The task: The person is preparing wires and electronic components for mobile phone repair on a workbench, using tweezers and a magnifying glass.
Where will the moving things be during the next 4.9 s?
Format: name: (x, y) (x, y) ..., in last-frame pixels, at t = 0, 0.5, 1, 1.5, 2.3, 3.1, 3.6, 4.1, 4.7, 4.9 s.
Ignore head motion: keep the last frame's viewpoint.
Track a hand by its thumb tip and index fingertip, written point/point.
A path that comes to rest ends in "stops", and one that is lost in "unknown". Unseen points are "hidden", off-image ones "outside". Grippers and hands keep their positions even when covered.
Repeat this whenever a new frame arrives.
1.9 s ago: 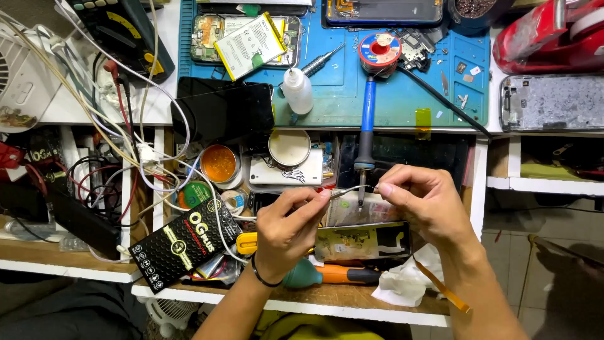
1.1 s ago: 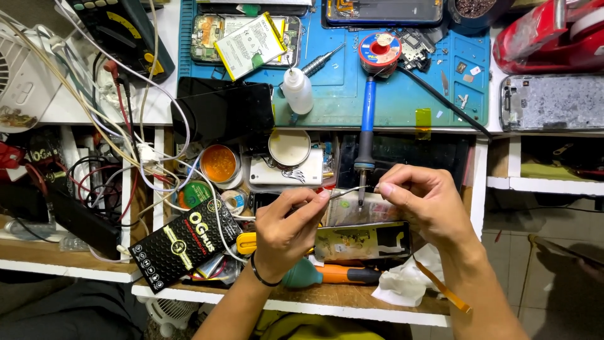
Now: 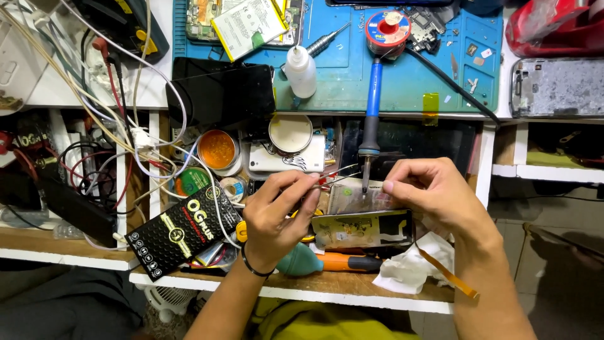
left hand: (318, 185)/(320, 176) (317, 182)/(319, 176) (319, 184)/(321, 180) (324, 189)/(327, 186) stops

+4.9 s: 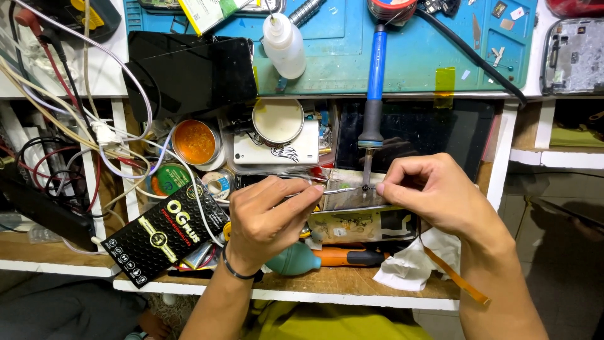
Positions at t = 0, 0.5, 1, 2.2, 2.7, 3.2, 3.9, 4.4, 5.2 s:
curved metal tweezers: (329, 191) (333, 193) (333, 193) (333, 194) (332, 194) (332, 194) (332, 193) (329, 192) (316, 183)
thin black flex cable: (373, 188) (372, 189) (372, 189) (372, 188) (372, 188) (374, 188) (373, 188) (374, 188) (418, 146)
left hand: (314, 191)/(321, 190) (319, 194)/(324, 198) (318, 191)/(324, 197) (317, 192)/(325, 198) (317, 192)/(323, 198) (316, 193)/(322, 198) (317, 193)/(323, 198) (315, 190)/(319, 194) (309, 187)/(307, 183)
right hand: (378, 187)/(391, 205) (383, 194)/(386, 205) (382, 194)/(387, 205) (381, 193)/(386, 204) (381, 194)/(386, 204) (383, 193)/(388, 204) (385, 194)/(388, 205) (385, 193)/(389, 205) (427, 149)/(426, 163)

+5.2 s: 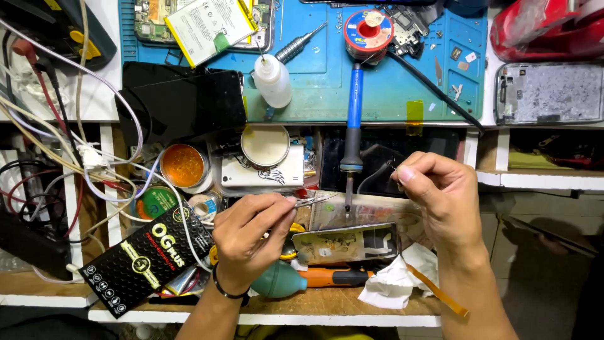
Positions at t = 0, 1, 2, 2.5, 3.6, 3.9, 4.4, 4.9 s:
curved metal tweezers: (302, 202) (302, 208) (315, 210) (312, 204) (434, 186) (433, 184) (426, 174) (432, 161)
thin black flex cable: (394, 168) (394, 181) (369, 201) (361, 254) (403, 203) (404, 195) (398, 188) (397, 193)
yellow magnifying glass: (295, 229) (295, 229) (295, 229) (295, 229) (276, 242) (254, 241) (296, 226) (375, 226)
left hand: (295, 207)/(293, 202) (294, 211)/(292, 205) (305, 212)/(307, 210) (298, 221)/(296, 218) (273, 255)/(270, 237) (249, 261)/(248, 240) (303, 262)/(251, 210) (354, 226)/(342, 205)
right hand: (401, 170)/(401, 183) (399, 181)/(402, 189) (374, 199)/(382, 213) (370, 250)/(366, 252) (409, 203)/(413, 214) (409, 194)/(412, 207) (407, 189)/(406, 195) (406, 194)/(409, 203)

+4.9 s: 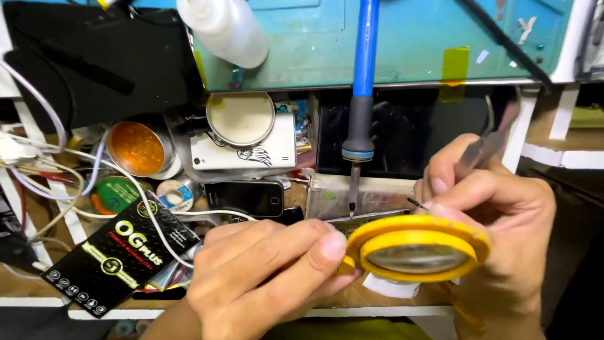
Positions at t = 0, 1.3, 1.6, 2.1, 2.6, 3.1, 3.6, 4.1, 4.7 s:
curved metal tweezers: (475, 158) (467, 159) (467, 159) (464, 158) stops
yellow magnifying glass: (382, 251) (328, 288) (328, 295) hidden hidden hidden hidden hidden hidden
left hand: (353, 263)/(333, 242) (353, 285)/(330, 268) (352, 299)/(331, 272) (329, 277)/(329, 278) (330, 277)/(330, 278) (328, 282)/(328, 287) (325, 285)/(330, 286) (326, 283)/(328, 286) (327, 283)/(326, 291)
right hand: (430, 207)/(432, 217) (430, 216)/(429, 221) (428, 217)/(431, 220) (429, 214)/(429, 222) (426, 215)/(430, 221) (429, 213)/(429, 218) (426, 214)/(425, 217) (420, 216)/(420, 215) (418, 214)/(419, 214)

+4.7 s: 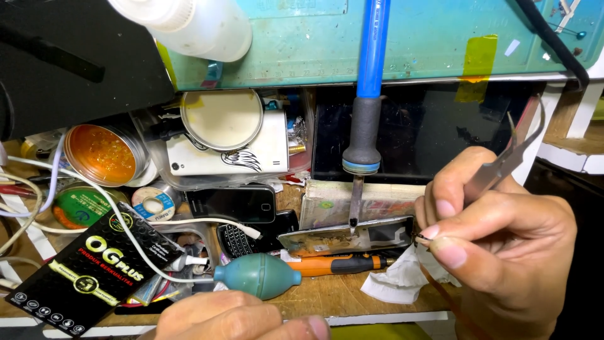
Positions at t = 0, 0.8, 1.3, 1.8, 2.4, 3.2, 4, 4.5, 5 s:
curved metal tweezers: (488, 176) (487, 176) (485, 177) (494, 167) (582, 228) (577, 264) outside (206, 200) (223, 175)
thin black flex cable: (422, 238) (423, 238) (423, 242) (430, 224) (558, 137) (516, 171) (566, 179) (602, 185) (573, 213)
left hand: (325, 315)/(323, 326) (325, 318)/(326, 327) (326, 314)/(324, 327) outside/(324, 322) outside (329, 314)/(330, 290) outside (198, 212)/(186, 206) (174, 163)/(184, 180)
right hand: (433, 242)/(434, 240) (436, 242)/(438, 242) (442, 249)/(438, 245) (446, 225)/(447, 233) (556, 159)/(545, 182) (523, 185)/(507, 197) outside outside (593, 217)/(574, 221)

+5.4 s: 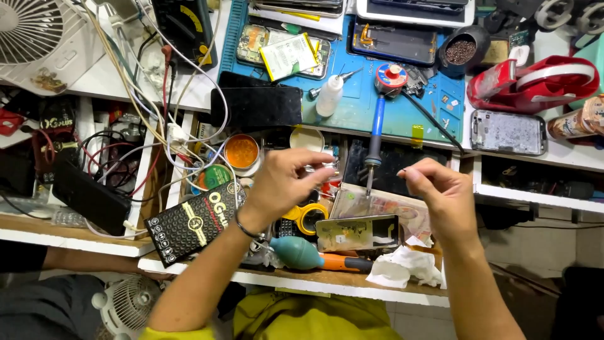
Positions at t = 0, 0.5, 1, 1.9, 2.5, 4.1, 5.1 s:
thin black flex cable: (399, 173) (373, 178) (350, 172) (386, 138) hidden hidden hidden
red solder wire spool: (391, 79) (391, 79) (391, 79) (387, 76) (398, 68) (384, 107) (384, 107)
blue soldering iron: (376, 137) (376, 137) (376, 137) (376, 137) (375, 132) (491, 143) (601, 102)
left hand: (333, 171)/(337, 161) (375, 187)/(368, 171) (349, 178)/(351, 172) (386, 136)/(383, 138) (384, 134)/(383, 137) (495, 141)/(493, 154) (417, 229)/(402, 234)
right hand: (407, 172)/(403, 178) (385, 172)/(374, 173) (387, 163)/(380, 133) (379, 88)/(384, 55) (387, 80)/(391, 55) (394, 218)/(390, 202) (602, 130)/outside

